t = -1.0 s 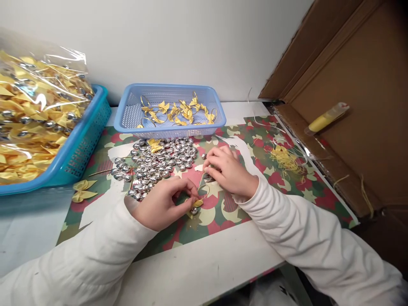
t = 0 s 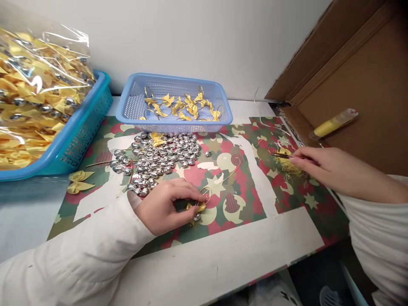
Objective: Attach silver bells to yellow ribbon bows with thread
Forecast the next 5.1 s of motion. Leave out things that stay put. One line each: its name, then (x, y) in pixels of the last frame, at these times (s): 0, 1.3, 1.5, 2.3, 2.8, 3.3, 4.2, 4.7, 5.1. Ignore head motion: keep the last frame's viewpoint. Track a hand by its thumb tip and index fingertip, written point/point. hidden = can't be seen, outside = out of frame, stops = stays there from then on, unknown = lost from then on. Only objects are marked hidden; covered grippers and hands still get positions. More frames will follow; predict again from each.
yellow ribbon bow with silver bell: (197, 212) (197, 211) (197, 211) (194, 215) (196, 188) (202, 191) (200, 187) (202, 190) (204, 190)
pink thread snips: (287, 156) (217, 202) (218, 202) (250, 180) stops
left hand: (200, 207)/(210, 202) (200, 208)/(212, 197) (199, 208)/(212, 198) (194, 200)/(187, 203) (200, 193)/(195, 185) (195, 195)/(196, 192) (201, 193)/(196, 191) (195, 198)/(200, 196) (199, 193)/(198, 194)
right hand: (280, 164)/(283, 175) (216, 203)/(227, 213) (217, 202)/(228, 213) (201, 205)/(204, 204) (203, 203)/(206, 201) (208, 196)/(213, 201) (212, 198)/(215, 203) (210, 193)/(208, 195) (214, 190)/(216, 202)

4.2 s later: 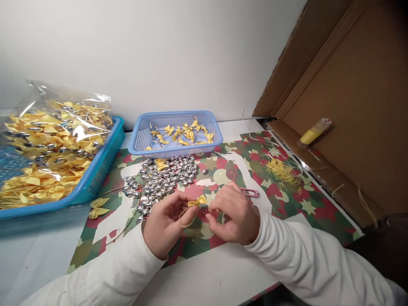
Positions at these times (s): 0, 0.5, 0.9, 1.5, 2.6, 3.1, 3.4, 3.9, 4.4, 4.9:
yellow ribbon bow with silver bell: (198, 202) (201, 205) (202, 205) (200, 204) (202, 217) (202, 211) stops
pink thread snips: (247, 193) (247, 193) (247, 193) (247, 193) (247, 193) (247, 193) (247, 193) (237, 193) (220, 202) (212, 209)
left hand: (199, 207)/(196, 206) (195, 213)/(199, 210) (198, 208)/(197, 209) (199, 210)/(198, 216) (201, 209)/(199, 205) (201, 210)/(201, 213) (197, 203)/(199, 214) (205, 212)/(206, 201) (206, 220)/(205, 200) (204, 221)/(203, 201)
right hand: (209, 211)/(212, 215) (207, 207)/(207, 209) (211, 204)/(213, 215) (206, 205)/(211, 216) (206, 209)/(207, 214) (231, 175)/(234, 175) (240, 169)/(244, 168) (237, 198)/(243, 194) (224, 203)/(217, 200) (219, 217)/(208, 207)

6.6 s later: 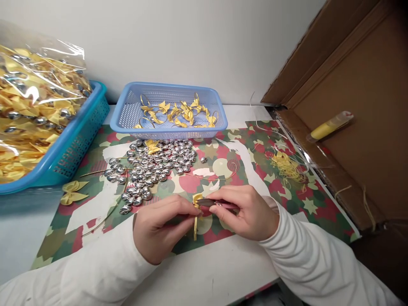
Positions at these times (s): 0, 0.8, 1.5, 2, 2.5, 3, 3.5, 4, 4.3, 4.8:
yellow ribbon bow with silver bell: (198, 202) (195, 201) (146, 115) hidden hidden hidden hidden hidden hidden hidden
pink thread snips: (218, 205) (233, 175) (252, 159) (256, 169) stops
thin thread with red curled end: (232, 169) (232, 169) (232, 169) (220, 171) (206, 173) (186, 176) (190, 184) (192, 186) stops
left hand: (195, 215)/(203, 216) (199, 206)/(191, 201) (162, 123)/(144, 100) (138, 124)/(133, 119) (169, 194)/(167, 191) (190, 189)/(183, 200) (192, 198)/(181, 199) (196, 197)/(181, 203) (189, 199)/(181, 198) (188, 196)/(188, 180)
right hand: (212, 206)/(207, 205) (225, 178)/(222, 174) (247, 162)/(246, 160) (218, 175)/(221, 174) (188, 173)/(190, 176) (191, 167)/(188, 171) (188, 186)/(189, 181) (195, 182)/(193, 179) (195, 178)/(195, 179) (197, 185)/(197, 187)

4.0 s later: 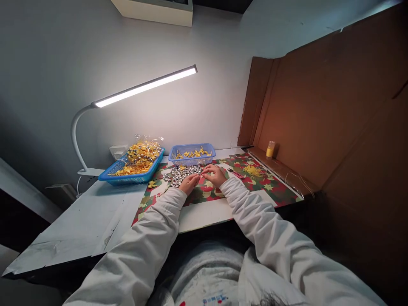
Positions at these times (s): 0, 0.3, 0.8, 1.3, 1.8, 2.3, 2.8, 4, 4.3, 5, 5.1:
left hand: (201, 176)/(195, 183) (199, 173)/(196, 179) (198, 173)/(198, 173) (203, 179)/(201, 179) (196, 173)/(197, 174) (204, 179)/(201, 178) (204, 180)/(201, 181) (202, 180)/(198, 182) (199, 181)/(197, 185) stops

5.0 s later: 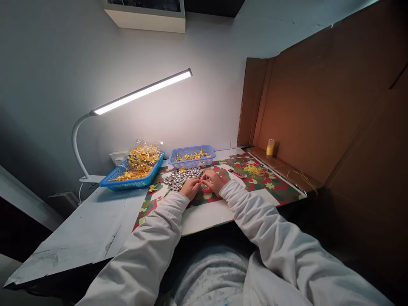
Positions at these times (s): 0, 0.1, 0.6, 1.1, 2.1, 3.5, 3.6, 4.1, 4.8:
left hand: (200, 183)/(198, 189) (200, 183)/(198, 189) (201, 183)/(198, 188) (199, 182)/(196, 187) (198, 181)/(196, 187) (193, 179)/(192, 183) (192, 178)/(191, 183) (197, 178)/(200, 174) (199, 175)/(194, 180)

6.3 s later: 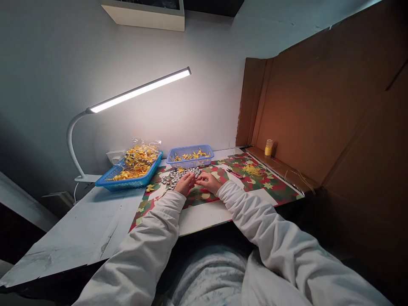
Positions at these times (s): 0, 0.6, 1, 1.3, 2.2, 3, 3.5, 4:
thin thread with red curled end: (195, 178) (195, 175) (195, 175) (199, 177) (200, 173) (204, 170) (196, 175) (195, 174)
left hand: (196, 172)/(193, 178) (194, 174)/(189, 173) (191, 174)/(186, 173) (200, 178)/(196, 181) (197, 176)/(199, 181) (198, 177)/(199, 182) (197, 174)/(199, 178) (195, 173)/(197, 175)
right hand: (194, 181)/(197, 184) (200, 180)/(201, 184) (200, 178)/(201, 181) (201, 178)/(200, 179) (205, 171)/(204, 172) (212, 168)/(211, 169) unknown

